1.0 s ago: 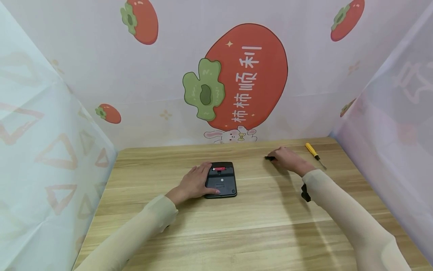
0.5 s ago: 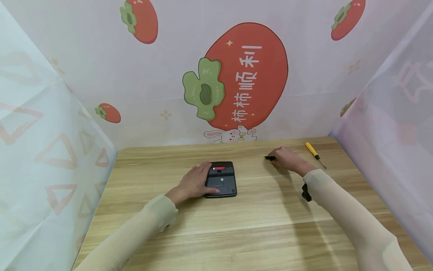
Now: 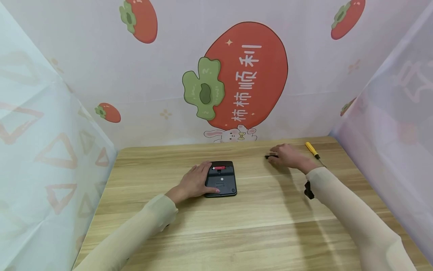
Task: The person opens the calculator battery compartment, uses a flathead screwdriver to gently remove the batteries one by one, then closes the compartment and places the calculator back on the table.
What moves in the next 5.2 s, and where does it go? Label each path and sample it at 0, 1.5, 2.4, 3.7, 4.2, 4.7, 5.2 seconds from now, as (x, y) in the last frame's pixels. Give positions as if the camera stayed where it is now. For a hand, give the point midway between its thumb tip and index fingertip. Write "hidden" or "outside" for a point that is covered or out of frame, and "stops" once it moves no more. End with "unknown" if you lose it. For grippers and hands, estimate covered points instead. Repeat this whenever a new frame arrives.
yellow-handled screwdriver: (315, 153) (315, 153) (315, 153) (313, 151) (313, 149) (314, 145) (314, 143)
right hand: (267, 157) (305, 138) (311, 148) (309, 149) (310, 150) (312, 148) (312, 146)

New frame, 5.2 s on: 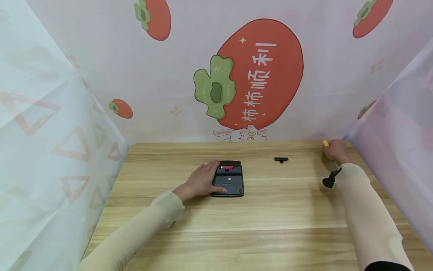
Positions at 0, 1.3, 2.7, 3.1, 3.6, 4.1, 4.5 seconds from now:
yellow-handled screwdriver: (327, 146) (311, 142) (274, 145) (265, 147) (254, 150) (245, 151) (241, 153)
right hand: (325, 149) (309, 127) (276, 127) (267, 131) (256, 136) (247, 138) (242, 140)

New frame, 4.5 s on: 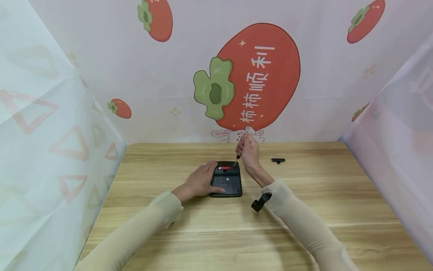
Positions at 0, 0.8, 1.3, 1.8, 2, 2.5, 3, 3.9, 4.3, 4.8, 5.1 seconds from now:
right hand: (241, 141) (234, 143) (229, 145) (235, 145) (236, 146) (239, 147) (245, 145) (233, 148) (234, 148) (237, 149) (239, 149)

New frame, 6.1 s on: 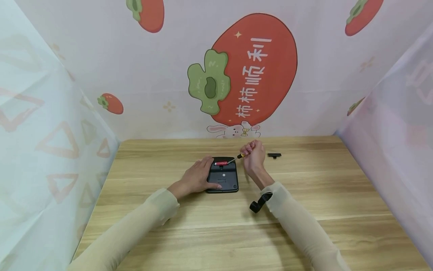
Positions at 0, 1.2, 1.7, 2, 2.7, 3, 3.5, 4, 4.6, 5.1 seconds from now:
yellow-handled screwdriver: (242, 155) (233, 153) (235, 154) (235, 154) (238, 154) (236, 154) (234, 154) (235, 154) (240, 153) (247, 153)
right hand: (250, 144) (231, 145) (240, 143) (240, 143) (244, 142) (240, 144) (237, 146) (238, 144) (242, 143) (250, 140)

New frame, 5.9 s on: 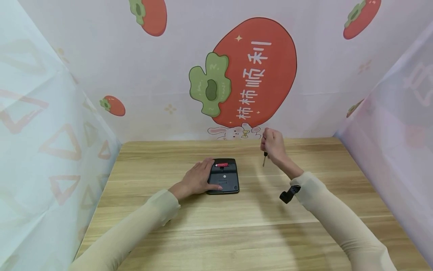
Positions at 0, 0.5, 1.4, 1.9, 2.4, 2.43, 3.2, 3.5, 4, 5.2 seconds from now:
yellow-handled screwdriver: (266, 151) (280, 150) (305, 147) (316, 146) hidden hidden hidden hidden hidden (323, 145)
right hand: (265, 136) (277, 133) (300, 130) (311, 130) (320, 134) (320, 134) (326, 142) (324, 144) (324, 146) (320, 148)

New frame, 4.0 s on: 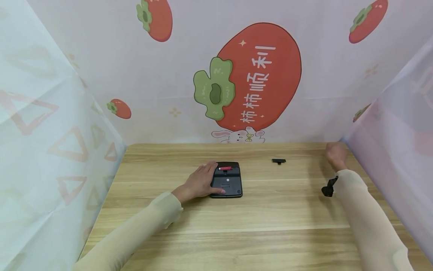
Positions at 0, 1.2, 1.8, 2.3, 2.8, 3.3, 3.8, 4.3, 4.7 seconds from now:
yellow-handled screwdriver: hidden (328, 150) (326, 152) (323, 153) stops
right hand: (329, 150) (325, 153) (322, 156) (322, 158) (320, 160) (320, 161) (319, 160) (318, 158) (318, 157)

